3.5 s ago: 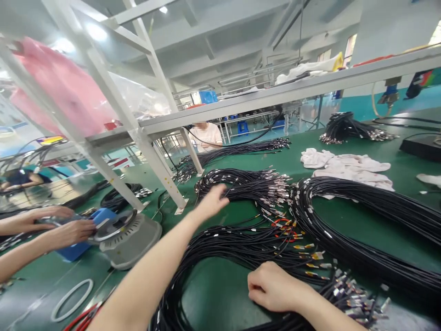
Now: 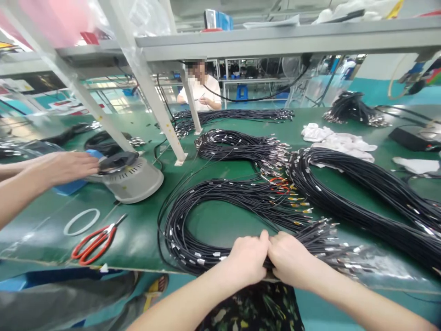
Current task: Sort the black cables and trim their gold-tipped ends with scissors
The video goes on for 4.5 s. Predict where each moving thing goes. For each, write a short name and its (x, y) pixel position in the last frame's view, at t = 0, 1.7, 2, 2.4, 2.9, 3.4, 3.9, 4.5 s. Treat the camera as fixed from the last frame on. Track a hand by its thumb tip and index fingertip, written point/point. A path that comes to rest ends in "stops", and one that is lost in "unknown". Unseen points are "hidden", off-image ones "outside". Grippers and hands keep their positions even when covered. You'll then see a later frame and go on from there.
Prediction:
bundle of black gold-tipped cables: (231, 193) (226, 185) (226, 185) (242, 189) (242, 159) (249, 180) (251, 179) (252, 167)
right hand: (277, 260)/(272, 258) (266, 159)/(253, 161) (275, 179)/(267, 169) (318, 186)/(311, 184) (323, 193)/(319, 190) (318, 164)/(317, 163) (310, 165)/(308, 167) (301, 183)/(306, 187)

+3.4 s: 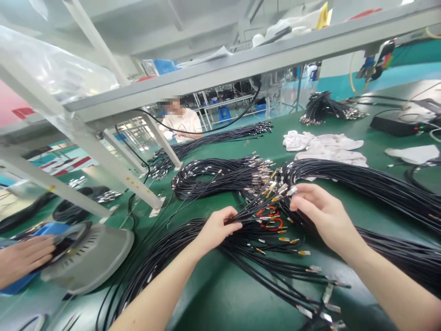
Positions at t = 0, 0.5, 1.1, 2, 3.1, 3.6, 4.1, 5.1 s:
bundle of black gold-tipped cables: (231, 221) (231, 221) (228, 207) (204, 206) (204, 212) (192, 202) (197, 199) (219, 198)
left hand: (242, 225)/(237, 223) (240, 225)/(236, 225) (238, 209)/(230, 217) (216, 199)/(211, 207) (213, 216)/(207, 221) (194, 182)/(197, 194) (200, 182)/(203, 193) (225, 202)/(227, 202)
right hand: (295, 200)/(294, 195) (286, 201)/(285, 203) (282, 227)/(290, 232) (262, 182)/(265, 186) (210, 164)/(216, 161) (258, 261)/(251, 249) unknown

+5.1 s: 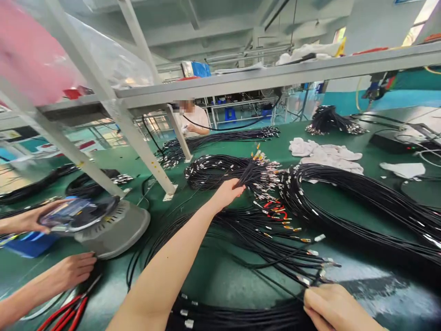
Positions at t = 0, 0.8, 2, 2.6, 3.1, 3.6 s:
bundle of black gold-tipped cables: (236, 188) (234, 217) (236, 215) (238, 224) (240, 228) (231, 205)
left hand: (245, 189)/(246, 190) (246, 227)/(240, 220) (248, 218)/(242, 218) (260, 247)/(250, 219) (252, 238)/(253, 227) (236, 214)/(238, 205)
right hand: (311, 299)/(317, 323) (273, 284)/(272, 250) (303, 262)/(303, 265) (282, 275)/(274, 270) (283, 279)/(272, 268) (243, 222)/(237, 211)

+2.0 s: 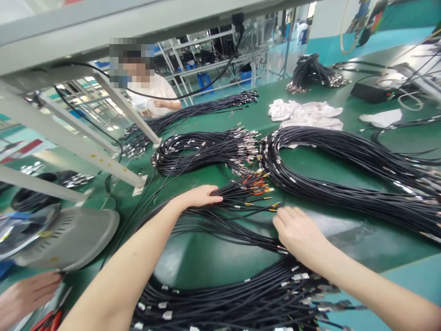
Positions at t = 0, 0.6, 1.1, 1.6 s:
bundle of black gold-tipped cables: (210, 197) (214, 206) (215, 210) (191, 192)
left hand: (223, 198)/(219, 198) (238, 223)/(228, 198) (228, 217)/(230, 206) (199, 200)/(200, 190)
right hand: (280, 231)/(280, 234) (261, 246)/(253, 242) (262, 249)/(252, 241) (215, 205)/(209, 194)

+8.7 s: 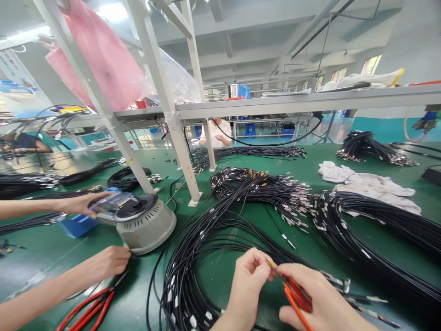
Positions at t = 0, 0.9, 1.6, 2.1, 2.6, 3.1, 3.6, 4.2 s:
small red-handled scissors: (295, 296) (304, 303) (299, 300) (298, 299) (297, 297) (339, 260) (308, 248) (316, 246)
single black cable with gold tip: (269, 263) (267, 268) (271, 270) (272, 270) (270, 268) (267, 272) (271, 262) (289, 292)
left hand: (271, 263)/(268, 272) (270, 270)/(267, 281) (274, 273)/(269, 282) (274, 272)/(269, 283) (275, 274)/(270, 284) (267, 268)/(266, 278) (277, 275)/(274, 265) (286, 300)/(293, 304)
right hand: (290, 313)/(274, 281) (303, 326)/(284, 291) (290, 318)/(279, 291) (284, 313)/(279, 298) (287, 306)/(287, 303) (318, 243)/(318, 236) (317, 243)/(303, 234) (296, 292)/(297, 299)

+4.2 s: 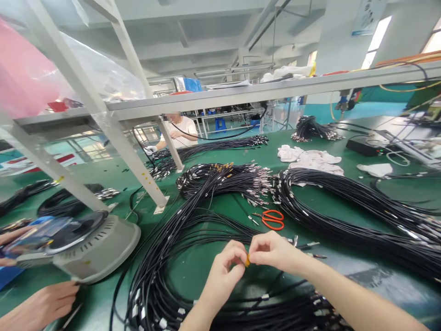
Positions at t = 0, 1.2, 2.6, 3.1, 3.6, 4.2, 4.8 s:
single black cable with gold tip: (246, 261) (261, 223) (235, 224) (232, 225) (224, 221) (225, 222) (227, 223)
left hand: (244, 268)/(249, 269) (265, 232)/(259, 231) (236, 232)/(233, 237) (235, 230)/(234, 234) (226, 221)/(226, 223) (228, 221)/(226, 221) (230, 221)/(228, 224)
right hand: (252, 259)/(252, 264) (275, 214)/(272, 202) (235, 216)/(239, 207) (233, 216)/(238, 205) (232, 218)/(234, 223) stops

